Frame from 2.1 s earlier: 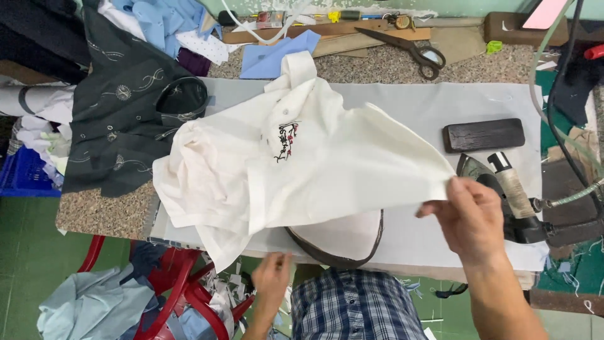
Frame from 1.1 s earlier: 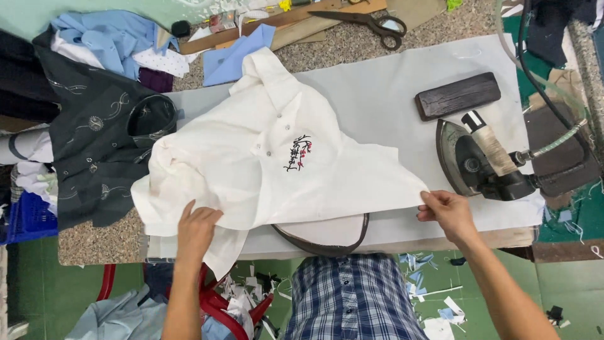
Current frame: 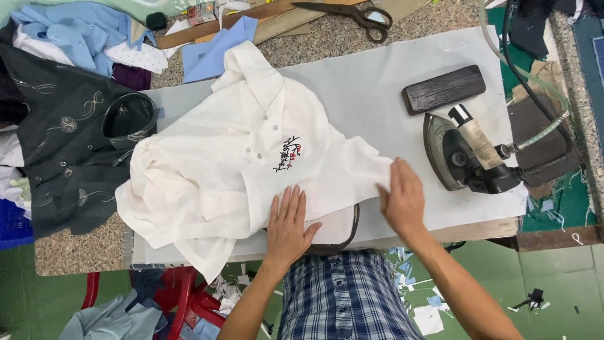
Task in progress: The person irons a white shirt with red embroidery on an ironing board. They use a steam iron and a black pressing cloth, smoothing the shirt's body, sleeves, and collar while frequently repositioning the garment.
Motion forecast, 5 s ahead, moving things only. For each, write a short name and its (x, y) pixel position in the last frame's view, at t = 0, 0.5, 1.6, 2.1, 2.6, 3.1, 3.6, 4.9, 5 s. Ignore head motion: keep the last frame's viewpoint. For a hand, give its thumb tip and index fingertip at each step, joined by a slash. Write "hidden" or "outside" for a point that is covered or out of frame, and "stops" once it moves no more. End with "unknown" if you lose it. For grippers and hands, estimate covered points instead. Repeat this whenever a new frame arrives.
white shirt with red embroidery: (245, 165) (244, 165) (237, 164) (237, 164) (237, 164) (237, 164) (237, 164) (221, 171) (213, 180)
steam iron: (467, 154) (467, 154) (338, 204) (303, 223) (320, 212) (369, 220) (464, 164) stops
rounded white pressing pad with dark rim: (313, 215) (313, 215) (313, 215) (313, 215) (313, 215) (313, 215) (313, 215) (333, 197) (335, 199)
left hand: (327, 225)/(311, 193) (324, 225)/(305, 195) (306, 279)/(290, 265) (272, 280)/(255, 273) (297, 268)/(269, 261) (320, 241)/(297, 216) (372, 208)/(349, 180) (165, 220)/(163, 214) (162, 227)/(165, 218)
right hand: (378, 183)/(393, 164) (373, 208)/(375, 186) (324, 212)/(337, 197) (285, 240)/(294, 223) (297, 228)/(308, 213) (347, 223)/(362, 214) (454, 150)/(474, 142) (362, 213)/(359, 210) (353, 213)/(375, 199)

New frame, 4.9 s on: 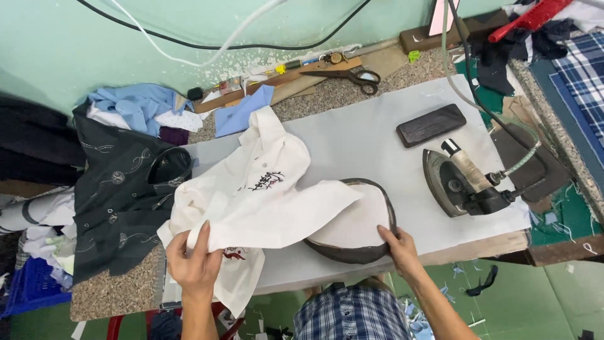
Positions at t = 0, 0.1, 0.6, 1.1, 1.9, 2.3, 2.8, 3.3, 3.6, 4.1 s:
white shirt with red embroidery: (250, 198) (244, 205) (194, 259) (282, 220) (283, 210) (279, 203) (282, 202) (273, 202) stops
steam iron: (462, 183) (462, 183) (462, 183) (462, 183) (462, 183) (462, 183) (462, 183) (462, 183) (462, 183) (423, 185)
left hand: (208, 235)/(208, 227) (205, 240)/(210, 228) (90, 302)/(75, 310) (296, 152)/(300, 150) (330, 140)/(329, 130) (356, 254)/(345, 229) (284, 219)/(283, 225) (357, 255)/(339, 230) (365, 235)/(346, 212) (355, 262)/(329, 250)
right hand: (375, 230)/(372, 231) (366, 231)/(385, 218) (307, 270)/(293, 272) (376, 254)/(375, 252) (384, 212)/(388, 212) (363, 223)/(365, 199) (336, 256)/(334, 228) (426, 207)/(435, 187) (475, 202)/(478, 179) (404, 191)/(407, 171)

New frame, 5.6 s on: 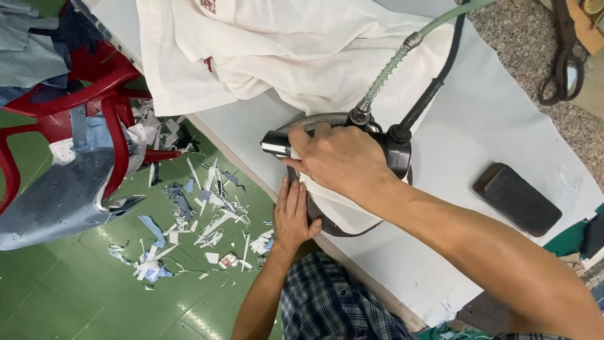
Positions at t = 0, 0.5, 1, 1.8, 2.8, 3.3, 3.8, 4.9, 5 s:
steam iron: (342, 149) (350, 153) (405, 208) (394, 206) (466, 276) (452, 271) (413, 258) (394, 243) (395, 245)
black rectangular pressing block: (517, 198) (517, 198) (517, 198) (517, 198) (521, 208) (454, 175) (303, 173) (314, 179) (313, 180)
left hand: (321, 219)/(306, 184) (320, 224)/(306, 188) (339, 220)/(329, 175) (336, 201)/(344, 140) (493, 211)/(527, 182) (425, 203)/(461, 189) (287, 192)/(316, 179) (289, 190)/(315, 185) (290, 192)/(316, 184)
right hand: (292, 160)/(309, 138) (301, 162)/(325, 146) (381, 196)/(399, 182) (403, 174)/(412, 195) (462, 274)/(483, 275) (454, 263)/(477, 259) (433, 249)/(451, 244) (400, 224)/(405, 230) (398, 228)/(404, 233)

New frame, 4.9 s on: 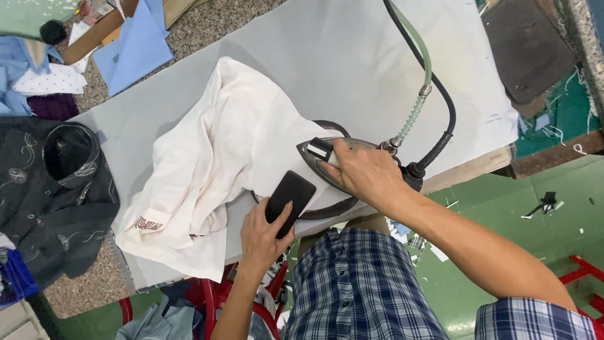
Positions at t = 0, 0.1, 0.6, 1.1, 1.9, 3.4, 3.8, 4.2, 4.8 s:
white shirt with red embroidery: (217, 165) (217, 165) (217, 165) (217, 165) (217, 165) (225, 178) (226, 184) (221, 184) (214, 189)
steam iron: (354, 168) (357, 168) (401, 166) (423, 134) (414, 128) (400, 108) stops
black rectangular pressing block: (286, 204) (287, 204) (321, 175) (354, 144) (359, 55) (359, 55) (359, 55) (359, 55) (293, 65)
left hand: (292, 223)/(292, 203) (293, 222)/(292, 203) (327, 192)/(327, 171) (356, 170)/(356, 147) (273, 172)/(270, 157) (274, 240)/(279, 235) (271, 224)/(263, 217) (326, 126)/(320, 100) (299, 109)/(287, 74)
right hand: (324, 167)/(342, 158) (329, 168)/(345, 159) (380, 157)/(393, 151) (408, 117)/(428, 115) (395, 112)/(417, 105) (334, 187)/(339, 170) (351, 219)/(358, 210) (403, 137)/(414, 102) (377, 108)/(390, 82)

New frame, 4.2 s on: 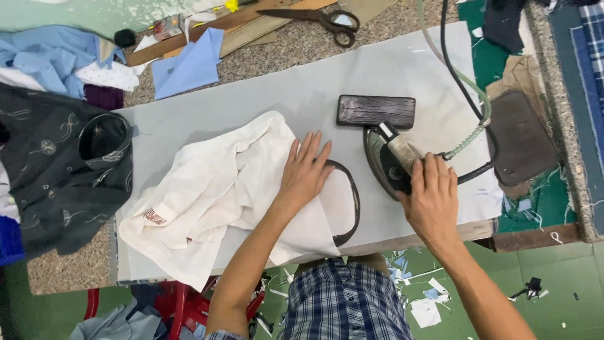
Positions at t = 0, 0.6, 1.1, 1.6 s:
steam iron: (401, 163) (402, 169) (326, 227) (307, 227)
black rectangular pressing block: (376, 111) (321, 111) (190, 327) outside
left hand: (336, 166)/(336, 143) (317, 147)/(313, 116) (196, 333)/(214, 295) outside/(214, 317)
right hand: (401, 190)/(415, 163) (383, 161)/(398, 142) (307, 219)/(325, 203) (284, 226)/(305, 212)

